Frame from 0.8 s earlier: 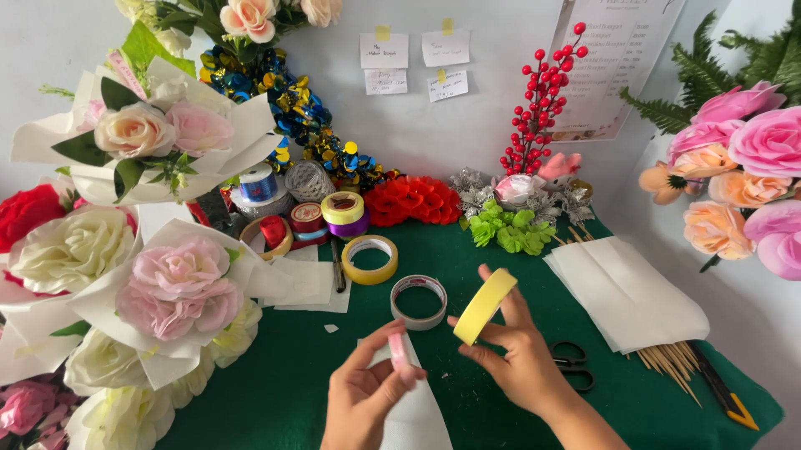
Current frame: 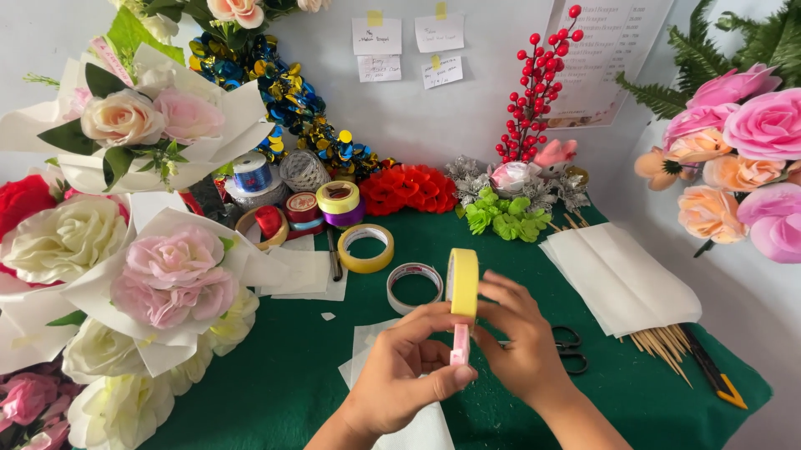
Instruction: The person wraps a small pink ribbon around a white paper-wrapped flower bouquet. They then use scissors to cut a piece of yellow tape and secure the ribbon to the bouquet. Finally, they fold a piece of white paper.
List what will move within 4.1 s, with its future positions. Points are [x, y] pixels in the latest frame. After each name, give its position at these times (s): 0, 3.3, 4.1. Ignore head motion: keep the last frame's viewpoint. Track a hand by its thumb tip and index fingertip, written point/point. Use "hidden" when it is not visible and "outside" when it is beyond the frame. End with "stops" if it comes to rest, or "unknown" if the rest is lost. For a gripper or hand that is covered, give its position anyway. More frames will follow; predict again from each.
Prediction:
small pink ribbon roll: [461, 345] hidden [501, 441]
yellow masking tape roll: [462, 283] [476, 384] [478, 368]
left hand: [470, 372]/[474, 325] [493, 440]/[504, 424] [509, 438]/[512, 418]
right hand: [471, 323]/[459, 306] [481, 345]/[482, 332] [481, 325]/[483, 324]

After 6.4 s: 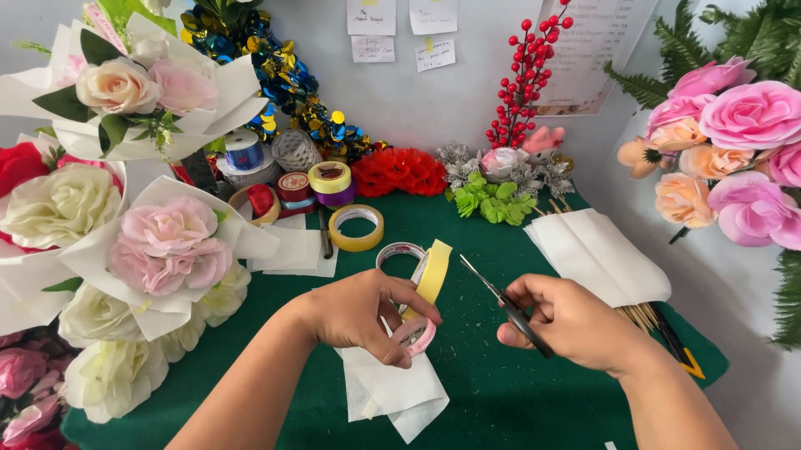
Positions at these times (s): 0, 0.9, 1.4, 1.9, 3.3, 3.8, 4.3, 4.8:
small pink ribbon roll: [414, 336] [419, 345] [416, 346] [416, 342] [442, 396] [433, 391] [413, 391] [417, 361]
yellow masking tape roll: [424, 283] [432, 285] [431, 290] [431, 285] [443, 341] [437, 338] [419, 339] [424, 316]
black-handled scissors: [508, 307] [508, 287] [497, 289] [497, 279] [535, 316] [535, 316] [499, 324] [505, 313]
left hand: [407, 361]/[440, 325] [410, 375]/[447, 333] [410, 375]/[446, 335] [410, 372]/[447, 330] [443, 421]/[465, 383] [431, 413]/[454, 382] [411, 416]/[433, 388] [415, 375]/[441, 354]
right hand: [494, 332]/[504, 316] [493, 304]/[499, 296] [485, 314]/[488, 300] [485, 306]/[498, 295] [460, 292]/[460, 298] [483, 290]/[493, 263] [486, 339]/[519, 319] [511, 330]/[516, 335]

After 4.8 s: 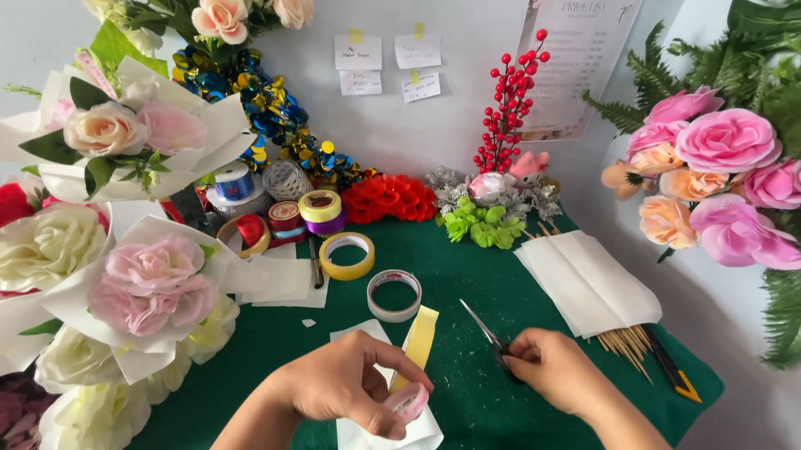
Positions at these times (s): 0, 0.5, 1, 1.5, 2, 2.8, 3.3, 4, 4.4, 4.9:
small pink ribbon roll: [405, 402] [402, 396] [402, 401] [401, 391] [405, 394] [405, 388] [407, 390] [394, 397] [391, 401] [388, 368]
yellow masking tape roll: [412, 354] [413, 347] [417, 354] [420, 343] [422, 352] [422, 351] [422, 356] [407, 354] [390, 356] [372, 378]
black-handled scissors: [496, 344] [485, 350] [487, 351] [495, 335] [484, 345] [485, 351] [487, 347] [498, 348] [463, 350] [468, 353]
left hand: [403, 420]/[430, 392] [395, 418]/[427, 389] [394, 422]/[429, 391] [391, 415]/[429, 382] [395, 417]/[431, 389] [393, 413]/[426, 371] [393, 414]/[428, 375] [386, 423]/[411, 382] [386, 430]/[404, 379] [396, 388]/[400, 356]
right hand: [503, 361]/[508, 366] [485, 362]/[480, 362] [487, 354]/[481, 366] [498, 340]/[499, 354] [486, 347]/[482, 365] [480, 358]/[498, 375] [479, 357]/[500, 370] [509, 373]/[512, 357] [463, 339]/[465, 330] [452, 349]/[450, 348]

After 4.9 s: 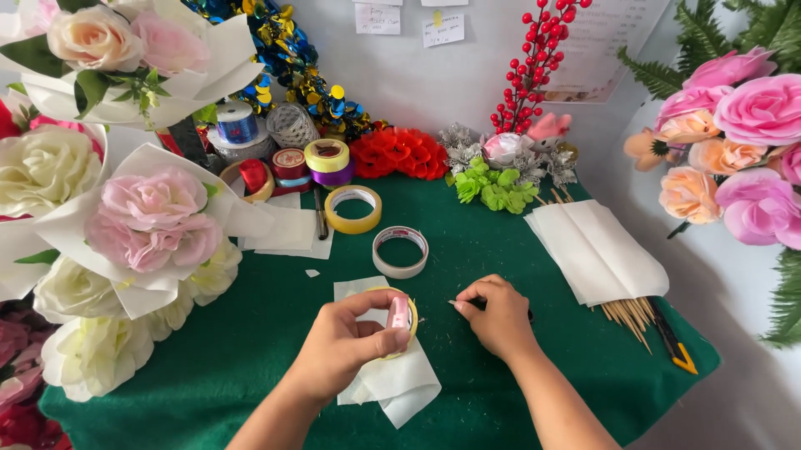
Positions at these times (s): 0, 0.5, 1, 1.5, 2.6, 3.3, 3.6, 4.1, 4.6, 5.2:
small pink ribbon roll: [398, 315] [364, 296] [364, 265] [372, 312] [376, 321] [419, 384] [405, 394] [417, 373] [418, 349] [413, 352]
small snippet of yellow tape: hidden hidden [473, 279] [474, 273] [477, 270] [439, 367] [436, 361] [443, 352] [441, 326] [440, 325]
left hand: [407, 334]/[410, 305] [378, 303]/[369, 276] [380, 274]/[361, 241] [386, 321]/[368, 291] [389, 329]/[378, 300] [405, 410]/[441, 372] [395, 405]/[436, 392] [397, 391]/[444, 358] [414, 355]/[446, 343] [417, 352]/[437, 356]
right hand: [458, 304]/[456, 303] [468, 293]/[462, 301] [481, 281]/[491, 278] [481, 277]/[490, 269] [485, 272]/[485, 267] [448, 366]/[449, 357] [445, 360]/[444, 343] [456, 360]/[452, 359] [451, 329]/[450, 329] [444, 327]/[456, 317]

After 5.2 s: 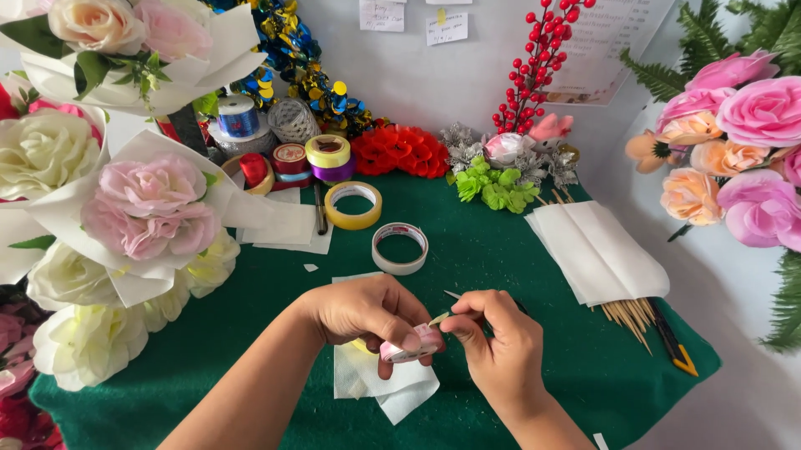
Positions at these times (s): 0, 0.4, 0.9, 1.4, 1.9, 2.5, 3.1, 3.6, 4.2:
small pink ribbon roll: [412, 345] [408, 352] [402, 357] [398, 357] [397, 358] [398, 353] [412, 329] [409, 343] [426, 385]
small snippet of yellow tape: [439, 319] [434, 327] [420, 324] hidden hidden hidden hidden hidden hidden
left hand: [415, 344]/[436, 351] [410, 349]/[435, 359] [402, 351]/[429, 366] [399, 351]/[425, 366] [401, 352]/[428, 367] [393, 350]/[424, 355] [410, 359]/[428, 317] [426, 366]/[421, 317] [442, 392]/[437, 355]
right hand: [444, 321]/[456, 312] [437, 327]/[432, 304] [431, 332]/[422, 326] [425, 334]/[417, 330] [426, 338]/[414, 334] [434, 342]/[415, 330] [454, 331]/[441, 317] [429, 340]/[421, 345] [447, 382]/[445, 382]

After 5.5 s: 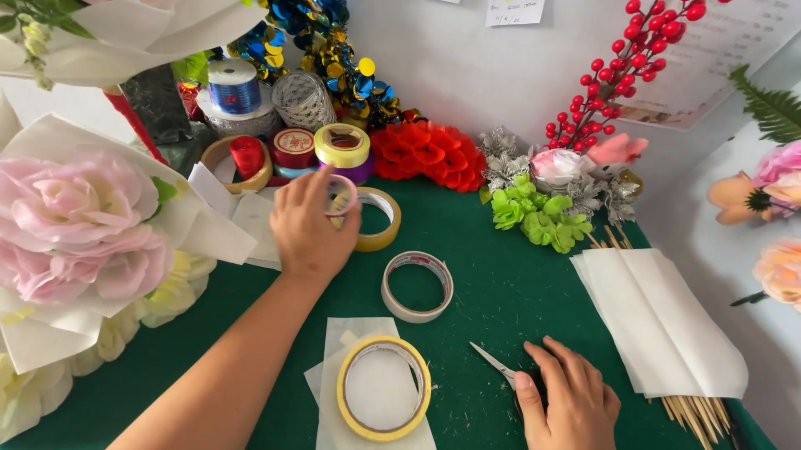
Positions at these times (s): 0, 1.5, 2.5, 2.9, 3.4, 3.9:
small pink ribbon roll: [335, 195] [272, 214] stops
yellow masking tape roll: [383, 387] [384, 388] [412, 271] [426, 279] [363, 209] [364, 208]
whitish-grey tape roll: [417, 286] [417, 286] [417, 286] [425, 288] [364, 217] [363, 217]
left hand: [354, 208]/[329, 166] outside/[395, 330] [445, 300]/[410, 246] [443, 319]/[425, 249] [390, 232]/[356, 184] [389, 230]/[343, 181]

